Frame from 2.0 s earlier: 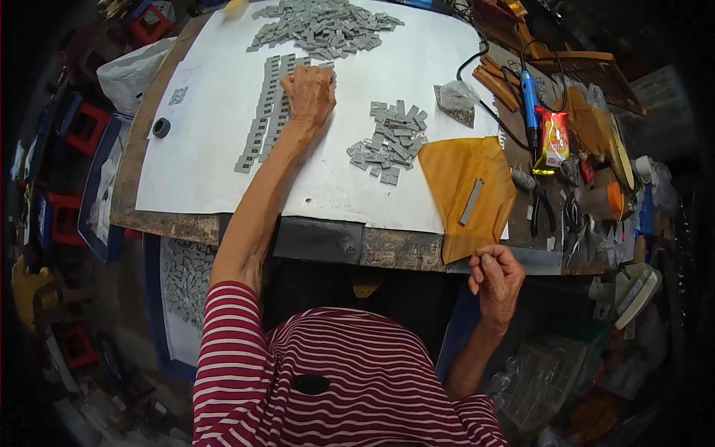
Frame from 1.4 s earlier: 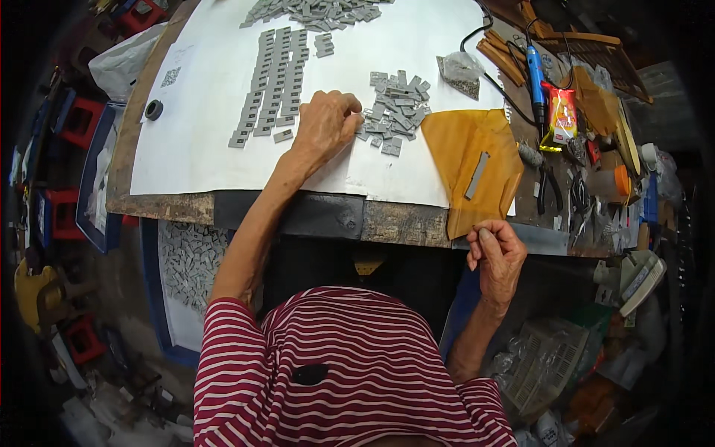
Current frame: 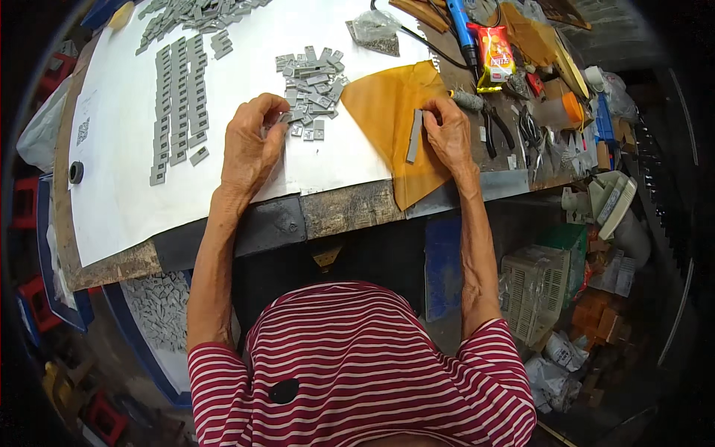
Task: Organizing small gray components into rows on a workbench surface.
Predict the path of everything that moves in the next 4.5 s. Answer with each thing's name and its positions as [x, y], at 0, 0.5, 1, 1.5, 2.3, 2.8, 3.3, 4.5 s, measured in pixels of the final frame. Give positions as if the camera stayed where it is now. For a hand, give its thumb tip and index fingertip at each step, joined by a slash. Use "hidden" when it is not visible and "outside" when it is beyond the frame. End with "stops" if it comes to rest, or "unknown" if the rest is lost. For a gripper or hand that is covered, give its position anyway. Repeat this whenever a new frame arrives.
small gray slotted plate: [286, 116] [290, 115] [291, 115] [291, 112] [303, 114] [309, 119] [312, 122] [318, 131]
tiny metal clip: hidden hidden hidden [435, 107] [389, 112] [364, 114] [346, 121] [323, 131]
left hand: [280, 127]/[283, 111] [285, 126]/[290, 109] [286, 126]/[291, 109] [289, 123]/[292, 106] [302, 121]/[307, 109] [306, 124]/[308, 119] [307, 126]/[313, 124] [311, 136]/[321, 127]
right hand: [429, 112]/[429, 110] [431, 112]/[434, 112] [430, 110]/[434, 112] [438, 106]/[439, 110] [399, 111]/[395, 105] [372, 114]/[366, 106] [356, 117]/[347, 110] [329, 136]/[332, 129]

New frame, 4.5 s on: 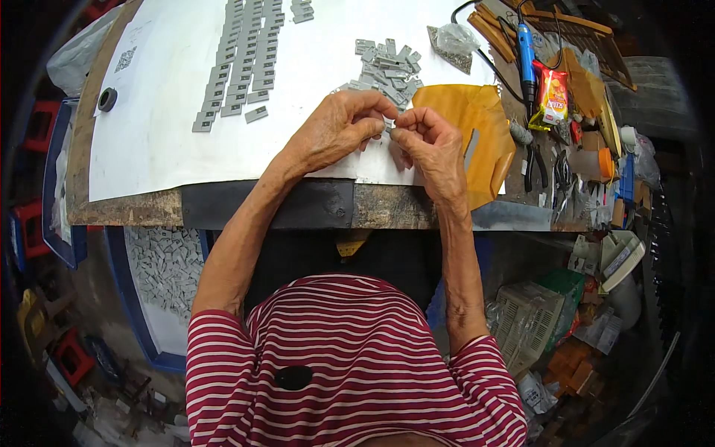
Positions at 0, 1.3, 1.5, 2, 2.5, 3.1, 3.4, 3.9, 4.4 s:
small gray slotted plate: [388, 124] [394, 129] [396, 131] [399, 131] [380, 106] [321, 38] [313, 33] [311, 32] [306, 22]
left hand: [380, 127]/[390, 121] [390, 136]/[394, 122] [391, 137]/[395, 121] [389, 134]/[395, 119] [375, 110]/[374, 95] [319, 42]/[312, 37] [310, 38]/[301, 39] [302, 37]/[299, 35] [298, 28]/[295, 27]
right hand: [397, 132]/[400, 126] [405, 129]/[405, 129] [409, 127]/[408, 127] [410, 128]/[405, 128] [398, 168]/[394, 163] [388, 183]/[388, 176] stops

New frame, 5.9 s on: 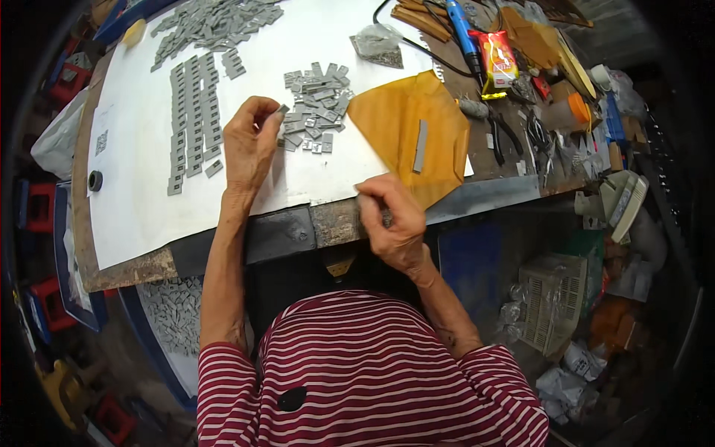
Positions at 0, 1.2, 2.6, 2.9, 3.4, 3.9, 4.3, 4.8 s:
small gray slotted plate: [281, 112] [292, 117] [293, 117] [294, 118] [294, 118] [306, 125] [308, 129] [318, 126]
tiny metal clip: hidden hidden hidden hidden [428, 123] [418, 126] [388, 136] [335, 130]
left hand: [278, 115]/[278, 112] [290, 122]/[291, 113] [291, 125]/[289, 114] [290, 125]/[291, 114] [292, 123]/[290, 114] [305, 131]/[308, 117] [309, 130]/[305, 124] [310, 122]/[316, 120]
right hand: [369, 194]/[365, 188] [431, 122]/[432, 117] [436, 120]/[440, 120] [434, 122]/[435, 117] [436, 125]/[435, 120] [424, 127]/[422, 131] [395, 131]/[393, 135] [342, 130]/[341, 130]

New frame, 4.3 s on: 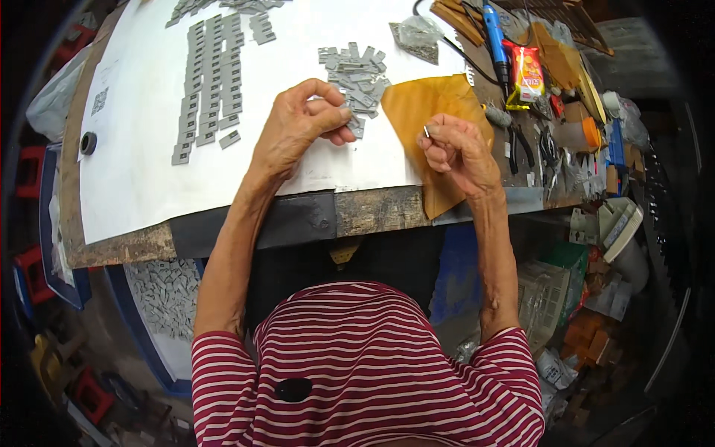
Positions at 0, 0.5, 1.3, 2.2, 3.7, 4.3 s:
small gray slotted plate: [346, 111] [357, 109] [367, 112] [367, 119] [370, 125] [372, 124]
tiny metal clip: [426, 132] [374, 117] [377, 117] [372, 119] stops
left hand: [349, 112]/[343, 105] [351, 104]/[354, 103] [360, 110]/[362, 106] [361, 116]/[367, 113] [365, 122]/[369, 118] [370, 124]/[368, 118]
right hand: [434, 128]/[431, 132] [383, 118]/[380, 117] [384, 118]/[382, 116] [380, 119]/[378, 118] [380, 126]/[380, 123] [378, 129]/[378, 129]

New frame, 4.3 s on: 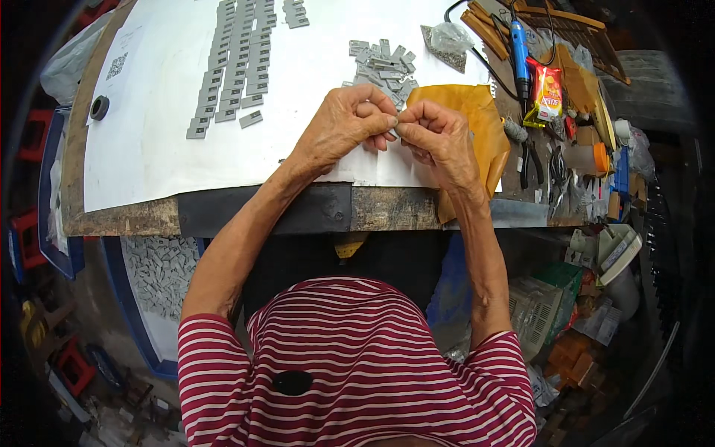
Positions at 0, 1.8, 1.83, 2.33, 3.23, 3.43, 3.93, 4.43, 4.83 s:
right hand: [402, 128]/[401, 128] [405, 135]/[401, 127] [405, 135]/[400, 126] [406, 125]/[400, 126] [411, 125]/[409, 123] [409, 128]/[407, 124] [412, 127]/[407, 124] [411, 125]/[408, 126] [418, 123]/[407, 125]

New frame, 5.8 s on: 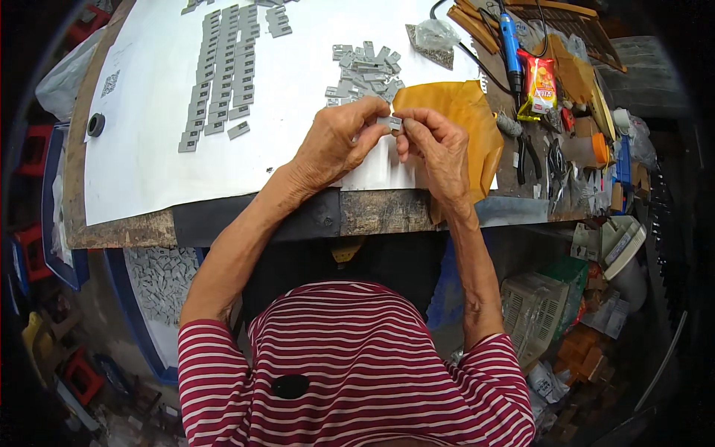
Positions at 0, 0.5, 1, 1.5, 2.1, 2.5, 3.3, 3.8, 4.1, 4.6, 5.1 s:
small gray slotted plate: [390, 123] [361, 99] [366, 100] [386, 119] [368, 97] [313, 58] [290, 51] [280, 39] stops
tiny metal clip: [395, 124] [393, 122] [390, 121] [387, 119] [371, 98] hidden hidden hidden hidden hidden hidden
left hand: [383, 130]/[386, 112] [362, 109]/[360, 94] [359, 106]/[358, 89] [373, 129]/[373, 111] [360, 109]/[358, 95] [309, 65]/[303, 62] [282, 57]/[280, 54] [270, 45]/[269, 42] [269, 44]/[268, 39] [345, 59]/[344, 52] [351, 62]/[344, 61]
right hand: [409, 121]/[395, 118] [424, 133]/[413, 125] [433, 153]/[424, 143] [415, 163]/[406, 154] [414, 173]/[405, 164] [428, 195]/[418, 186] [431, 218]/[424, 209] [426, 222]/[419, 212] [426, 223]/[419, 213] [423, 229]/[414, 220] [434, 227]/[426, 219]

